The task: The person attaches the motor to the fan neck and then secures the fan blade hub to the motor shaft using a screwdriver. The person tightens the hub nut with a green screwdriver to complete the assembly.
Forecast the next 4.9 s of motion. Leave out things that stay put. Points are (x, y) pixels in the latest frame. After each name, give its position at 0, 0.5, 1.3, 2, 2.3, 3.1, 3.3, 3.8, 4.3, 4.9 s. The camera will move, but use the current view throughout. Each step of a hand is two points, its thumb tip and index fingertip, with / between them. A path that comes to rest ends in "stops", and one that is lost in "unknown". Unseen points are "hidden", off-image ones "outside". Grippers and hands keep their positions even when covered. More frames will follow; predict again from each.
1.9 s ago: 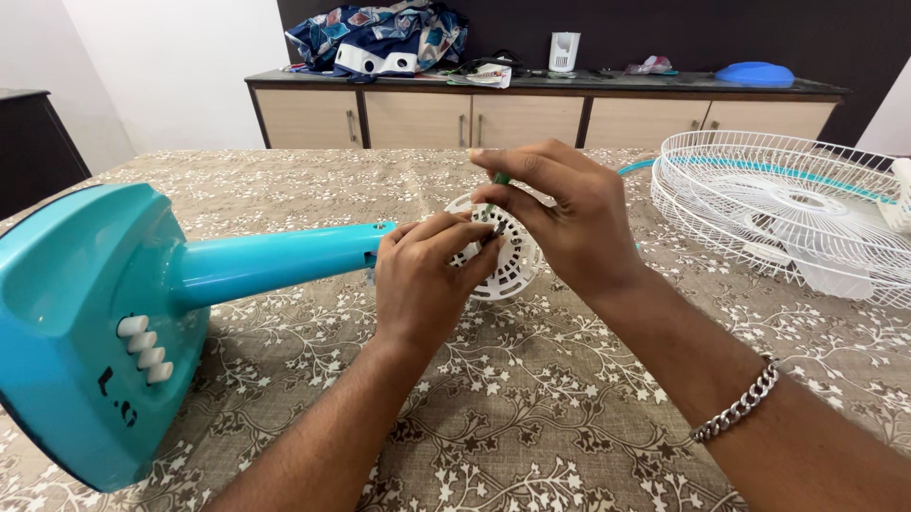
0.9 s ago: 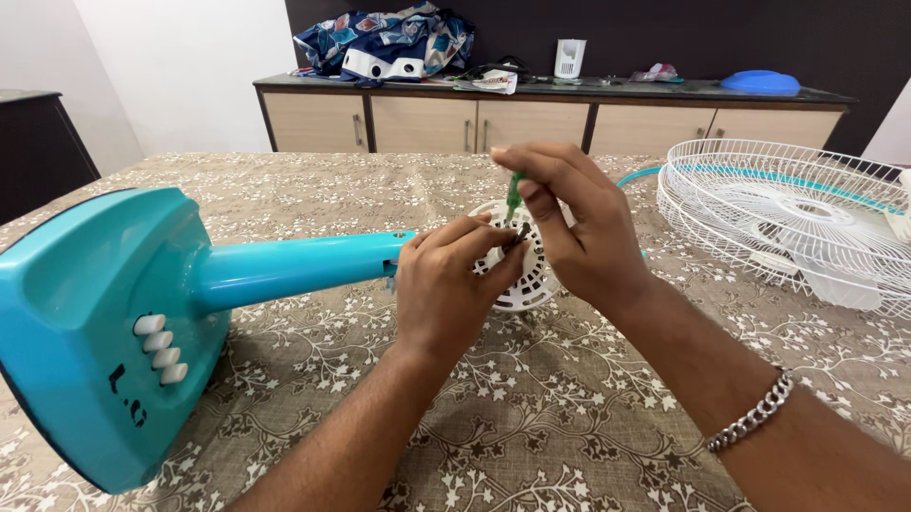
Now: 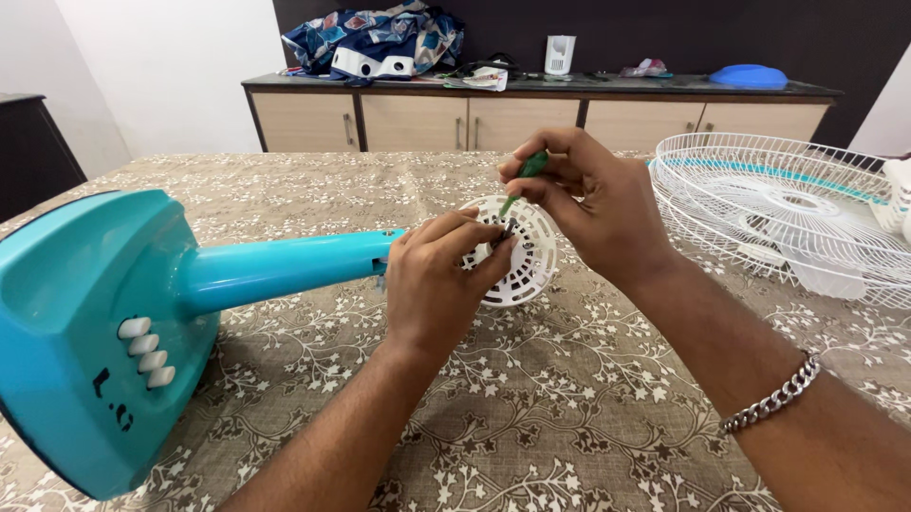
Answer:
green screwdriver: (521, 181) (528, 178) (550, 203) (599, 210) (571, 249) (598, 227) (596, 224) (593, 189) (591, 207) (571, 209)
white round vented motor housing: (504, 252) (503, 250) (501, 256) (507, 273) (507, 274) (502, 249) (500, 246) stops
left hand: (512, 249)/(499, 238) (511, 248)/(498, 239) (511, 248)/(477, 210) (503, 304)/(492, 216) (504, 306)/(494, 219) (513, 266)/(500, 223) (510, 255)/(499, 225) (496, 247)/(491, 223) stops
right hand: (523, 183)/(522, 150) (515, 179)/(543, 151) (523, 219)/(533, 209) (605, 206)/(589, 247) (546, 279)/(567, 281) (554, 252)/(576, 256) (558, 248)/(571, 259) (580, 191)/(569, 189) (609, 186)/(591, 193) (569, 204)/(565, 202)

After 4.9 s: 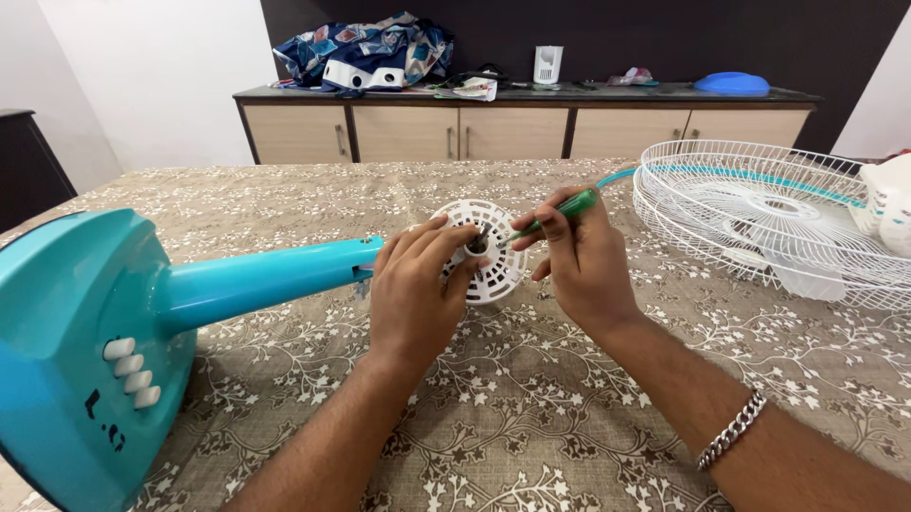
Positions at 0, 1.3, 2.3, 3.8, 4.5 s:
green screwdriver: (549, 219) (512, 206) (518, 213) stops
right hand: (547, 214)/(544, 212) (500, 217)/(485, 173) (532, 206)/(512, 185) (512, 213)/(498, 185) (513, 225)/(518, 192)

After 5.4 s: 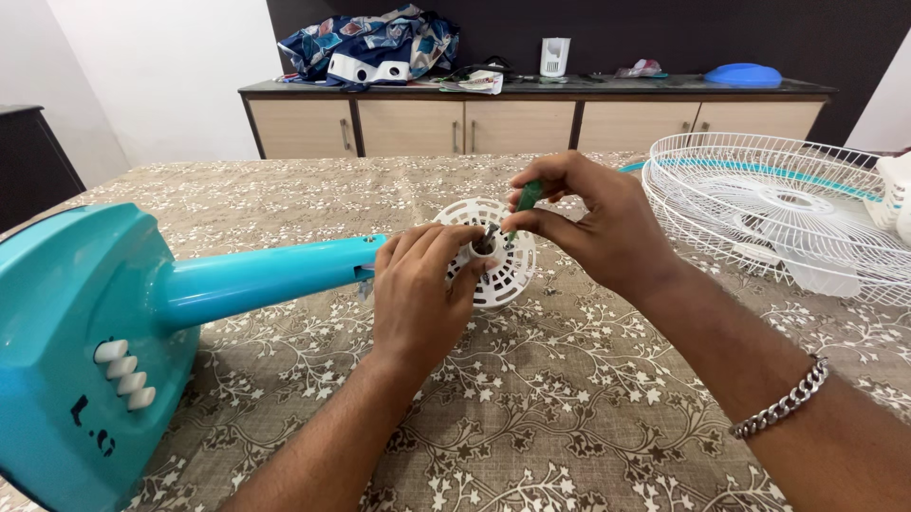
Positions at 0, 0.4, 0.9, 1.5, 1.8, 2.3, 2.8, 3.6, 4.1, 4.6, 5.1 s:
green screwdriver: (524, 206) (538, 202) (626, 146) (577, 281) (569, 281) (570, 284) (571, 284) (566, 193) (552, 236) (553, 242) (547, 248)
right hand: (512, 227)/(521, 185) (524, 214)/(547, 175) (611, 140)/(607, 151) (554, 298)/(554, 289) (547, 295)/(555, 284) (545, 287)/(544, 268) (546, 295)/(543, 284) (554, 206)/(544, 199) (532, 245)/(528, 241) (536, 255)/(533, 241) (527, 264)/(529, 248)

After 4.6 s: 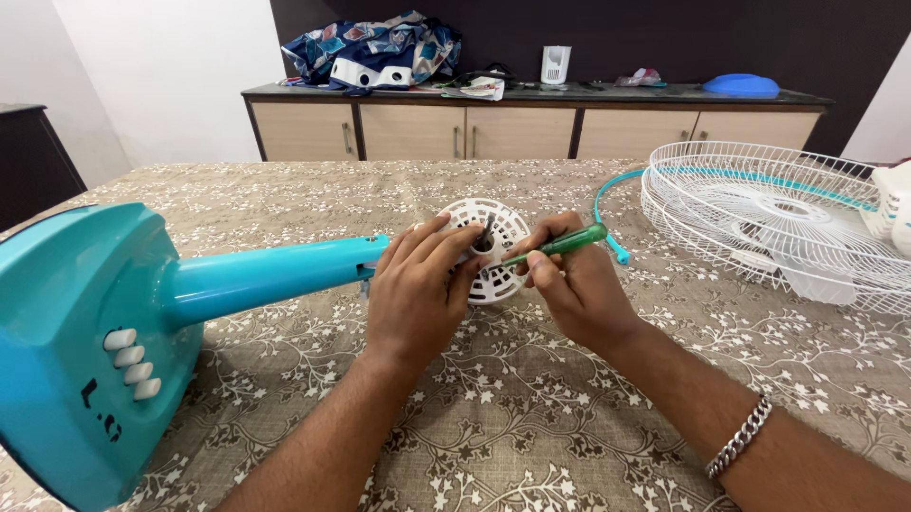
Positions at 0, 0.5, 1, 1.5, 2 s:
green screwdriver: (552, 247) (546, 254) (538, 249) (519, 228) (552, 233)
right hand: (535, 261)/(533, 247) (527, 269)/(528, 253) (518, 266)/(521, 253) (504, 257)/(509, 227) (543, 244)/(549, 229)

